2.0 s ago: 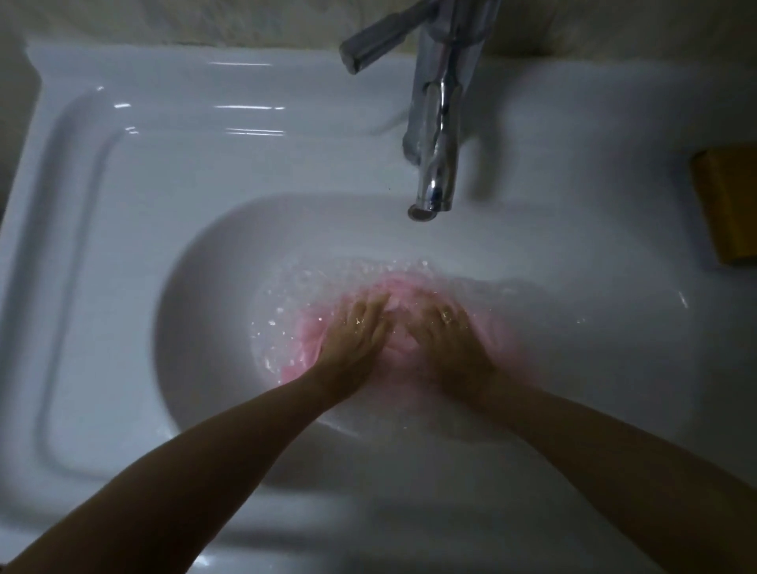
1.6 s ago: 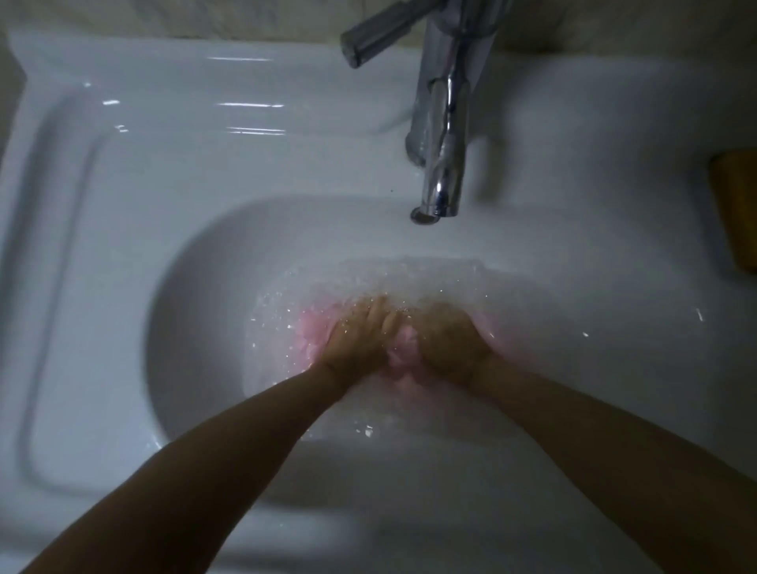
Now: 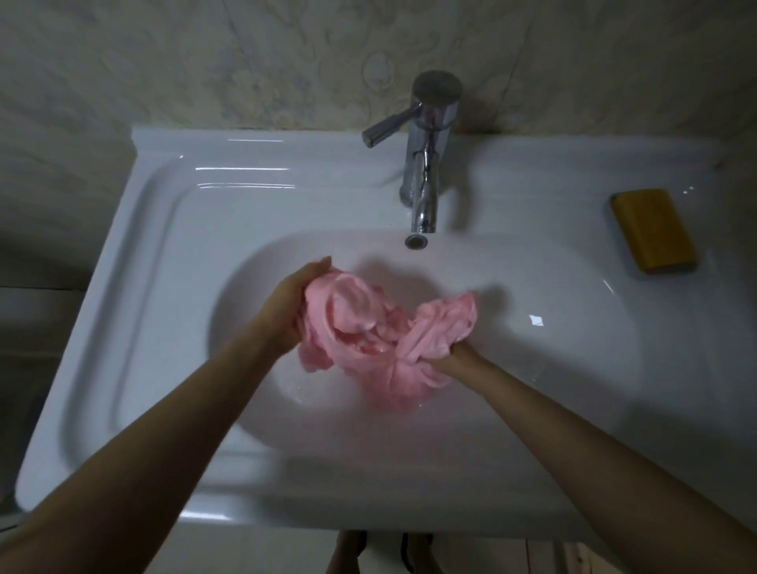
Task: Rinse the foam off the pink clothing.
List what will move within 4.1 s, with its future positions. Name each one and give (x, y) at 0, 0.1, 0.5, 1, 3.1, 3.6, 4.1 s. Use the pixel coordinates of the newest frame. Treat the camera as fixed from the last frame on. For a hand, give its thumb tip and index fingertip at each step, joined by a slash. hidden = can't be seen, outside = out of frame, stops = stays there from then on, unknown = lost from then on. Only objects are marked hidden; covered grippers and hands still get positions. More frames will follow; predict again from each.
pink clothing: (384, 340) (382, 334) (401, 302) (409, 347) (406, 329) stops
left hand: (331, 261)/(350, 281) (323, 279)/(326, 295) (368, 355)/(356, 339) (366, 312)/(366, 312) (407, 362)/(394, 303) unknown
right hand: (413, 359)/(429, 341) (417, 343)/(430, 322) (422, 258)/(396, 263) (434, 371)/(446, 370) (414, 365)/(413, 315) unknown

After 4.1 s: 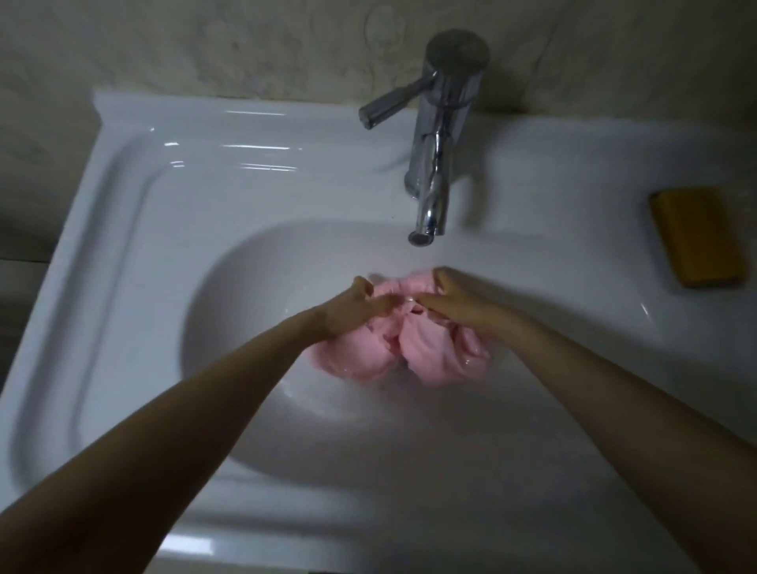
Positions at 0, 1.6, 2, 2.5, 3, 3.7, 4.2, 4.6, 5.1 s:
pink clothing: (405, 331) (399, 334) (409, 348) (405, 343) (402, 337) (424, 340) (427, 358) (401, 369) (398, 364)
left hand: (404, 298)/(392, 301) (405, 324)/(398, 296) (405, 380)/(395, 288) unknown
right hand: (411, 298)/(406, 295) (396, 319)/(405, 296) (411, 367)/(422, 290) unknown

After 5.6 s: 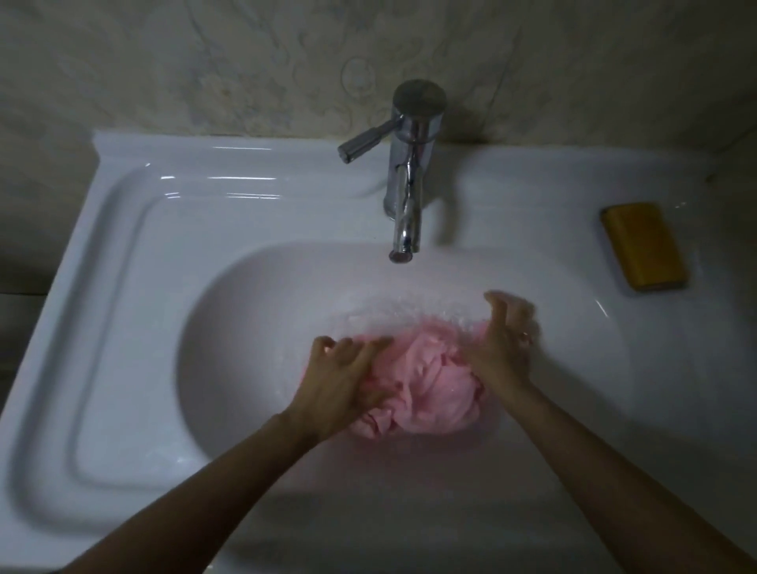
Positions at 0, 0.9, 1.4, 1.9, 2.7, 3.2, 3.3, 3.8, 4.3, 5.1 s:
pink clothing: (416, 381) (401, 385) (403, 342) (406, 364) (399, 364) (387, 364) (384, 359) (389, 355) (383, 356) (316, 335)
left hand: (404, 392)/(392, 335) (395, 395)/(384, 358) (346, 352)/(337, 334) (381, 429)/(387, 340) (383, 355)/(379, 350) (340, 304)/(352, 328) (363, 326)/(333, 285) (355, 389)/(375, 356) (376, 374)/(376, 334) (309, 324)/(285, 305)
right hand: (449, 345)/(478, 301) (411, 352)/(417, 364) (423, 304)/(441, 306) (406, 407)/(410, 339) (401, 362)/(397, 347) (408, 365)/(416, 294) (396, 395)/(398, 320) (410, 353)/(405, 344) (388, 361)/(387, 343) (416, 354)/(409, 349)

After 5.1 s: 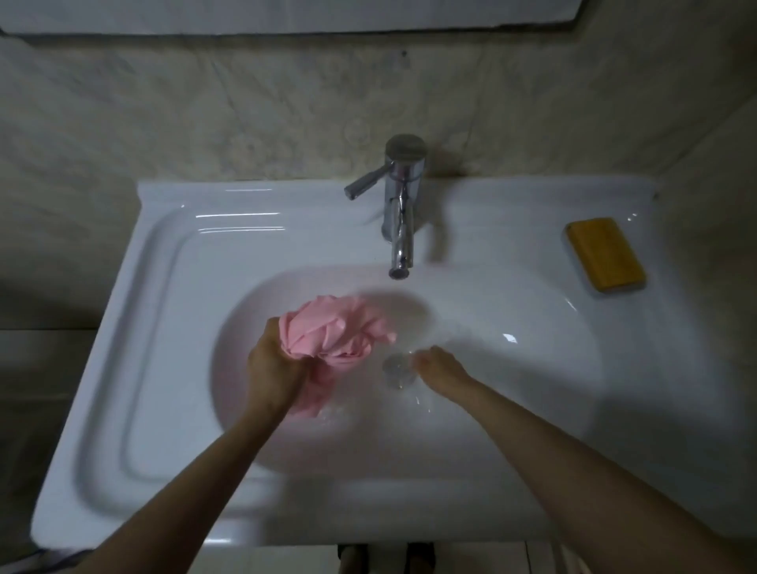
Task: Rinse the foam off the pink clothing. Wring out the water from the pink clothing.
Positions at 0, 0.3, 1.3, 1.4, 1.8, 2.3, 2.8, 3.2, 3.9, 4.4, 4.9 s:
pink clothing: (328, 343) (322, 371) (322, 399) (322, 398) (321, 406) (305, 415) (289, 385) (261, 385) (257, 388) (255, 389) (306, 352)
left hand: (322, 333)/(300, 320) (311, 382)/(293, 339) (319, 429)/(286, 398) (322, 414)/(289, 396) (318, 429)/(290, 384) (281, 387)/(262, 406) (261, 292)/(258, 317) (199, 290)/(199, 324) (177, 310)/(172, 346) (189, 305)/(196, 335) (264, 273)/(280, 275)
right hand: (414, 361)/(408, 358) (417, 395)/(406, 367) (440, 444)/(430, 430) (445, 448)/(435, 435) (430, 458)/(419, 443) (417, 448)/(408, 440) (394, 440)/(384, 426) (436, 423)/(428, 416) (464, 440)/(455, 432) (461, 440)/(451, 432) (312, 414)/(341, 297)

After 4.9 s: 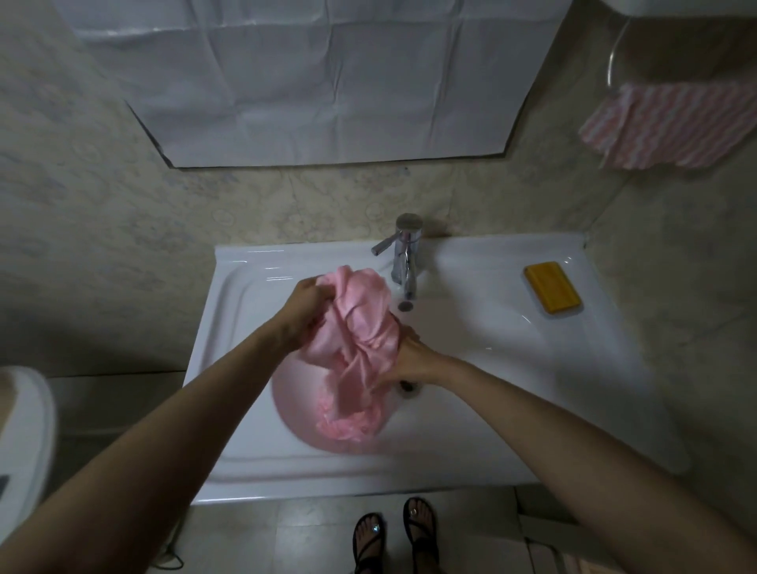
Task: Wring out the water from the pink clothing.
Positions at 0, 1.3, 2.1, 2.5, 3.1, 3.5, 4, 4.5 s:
pink clothing: (355, 349) (417, 315) (393, 361) (398, 345) (417, 260) (425, 241) (427, 291) (430, 337)
left hand: (331, 299)/(343, 298) (399, 336)/(398, 351) (419, 266)/(433, 302) (404, 241)/(416, 252) (446, 343)/(409, 280) (413, 270)/(399, 280) (402, 255)/(383, 251) (429, 289)/(411, 245)
right hand: (360, 389)/(371, 317) (506, 222)/(513, 212) (426, 372)/(445, 279) (415, 282)/(388, 220) (427, 151)/(425, 145) (487, 144)/(482, 149) (487, 323)/(491, 310) (408, 308)/(409, 238)

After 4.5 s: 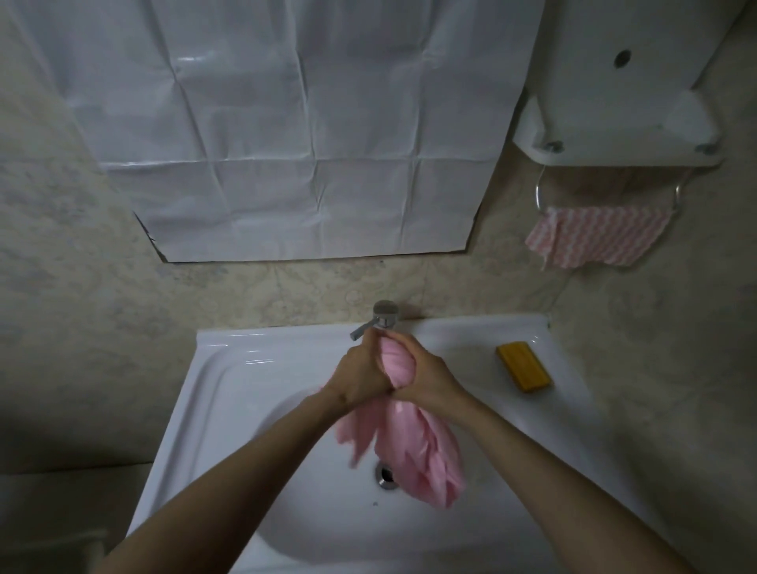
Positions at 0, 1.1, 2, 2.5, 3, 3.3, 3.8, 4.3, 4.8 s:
pink clothing: (406, 426) (389, 409) (396, 399) (391, 400) (394, 411) (395, 438) (377, 411) (375, 393) (382, 401)
left hand: (404, 378)/(386, 335) (414, 420)/(405, 411) (401, 391)/(425, 408) (404, 410)/(422, 409) (416, 396)/(412, 396) (400, 403)/(398, 411) (404, 388)/(388, 353) (395, 405)/(405, 400) (414, 392)/(417, 374)
right hand: (384, 397)/(384, 328) (387, 341)/(387, 346) (427, 324)/(402, 300) (414, 328)/(397, 308) (384, 341)/(390, 325) (382, 357)/(383, 357) (407, 335)/(407, 339) (397, 351)/(384, 302) (365, 334)/(374, 314)

